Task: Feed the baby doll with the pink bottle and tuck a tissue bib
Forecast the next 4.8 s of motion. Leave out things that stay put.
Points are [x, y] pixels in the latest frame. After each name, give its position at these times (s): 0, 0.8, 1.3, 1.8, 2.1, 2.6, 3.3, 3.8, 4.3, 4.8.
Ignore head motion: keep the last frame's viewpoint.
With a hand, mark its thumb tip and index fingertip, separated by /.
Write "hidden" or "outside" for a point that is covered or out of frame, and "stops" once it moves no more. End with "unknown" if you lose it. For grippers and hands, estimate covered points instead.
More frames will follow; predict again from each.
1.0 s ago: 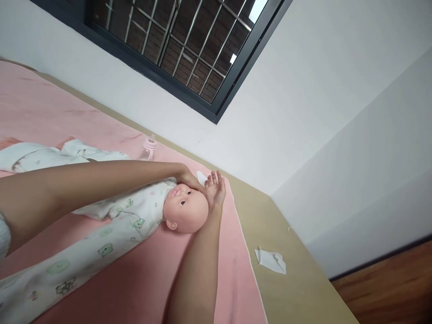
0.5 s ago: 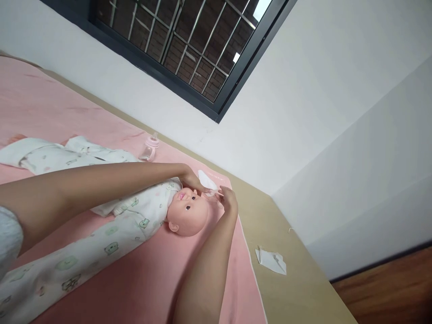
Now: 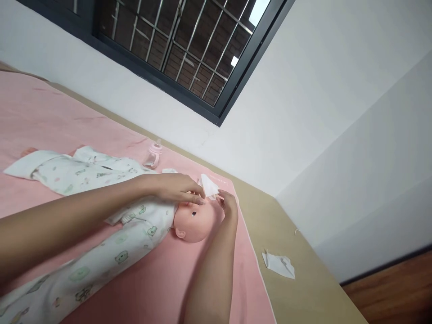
white tissue: [209, 186] [197, 169] [185, 172] [178, 168] [177, 198] [178, 201] [182, 195] [186, 193] [185, 190] [183, 198]
left hand: [205, 200]/[203, 198] [188, 170]/[201, 140] [183, 173]/[186, 175] [188, 159]/[180, 163] [181, 195]/[180, 197] [179, 199]/[175, 198] [180, 189]/[177, 191] [184, 192]/[183, 195] [184, 180]/[188, 187] [173, 188]/[172, 193]
right hand: [220, 192]/[219, 190] [204, 158]/[209, 151] [196, 152]/[205, 137] [198, 156]/[211, 138] [211, 162]/[217, 152] [209, 167]/[211, 163] [206, 172]/[207, 168] [206, 172]/[207, 169] [204, 169]/[201, 167] [204, 170]/[201, 168]

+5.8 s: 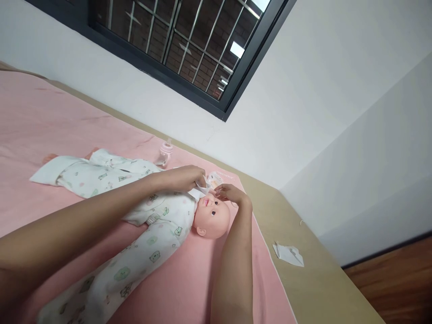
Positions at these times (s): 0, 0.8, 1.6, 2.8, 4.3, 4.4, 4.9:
white tissue: [200, 191] [197, 195] [201, 192] [202, 193] [216, 180] [220, 185] [229, 176]
left hand: [191, 184]/[191, 190] [189, 186]/[192, 197] [197, 184]/[195, 190] [200, 187]/[203, 196] [196, 161]/[201, 160] [196, 161]/[201, 161] [189, 154]/[195, 155]
right hand: [215, 194]/[215, 192] [209, 200]/[208, 197] [210, 193]/[209, 195] [209, 195]/[208, 194] [229, 178]/[231, 176] [231, 182]/[232, 182] [234, 172]/[231, 167]

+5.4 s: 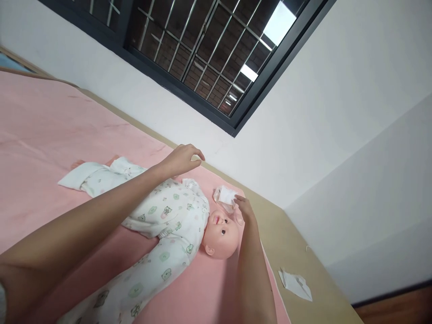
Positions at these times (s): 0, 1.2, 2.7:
clear bottle cap: [239, 220] [239, 220] [256, 213]
left hand: [198, 160]/[203, 161] [180, 146]/[177, 133] unknown
right hand: [234, 200]/[233, 195] [222, 207]/[217, 202] [251, 210]/[252, 208]

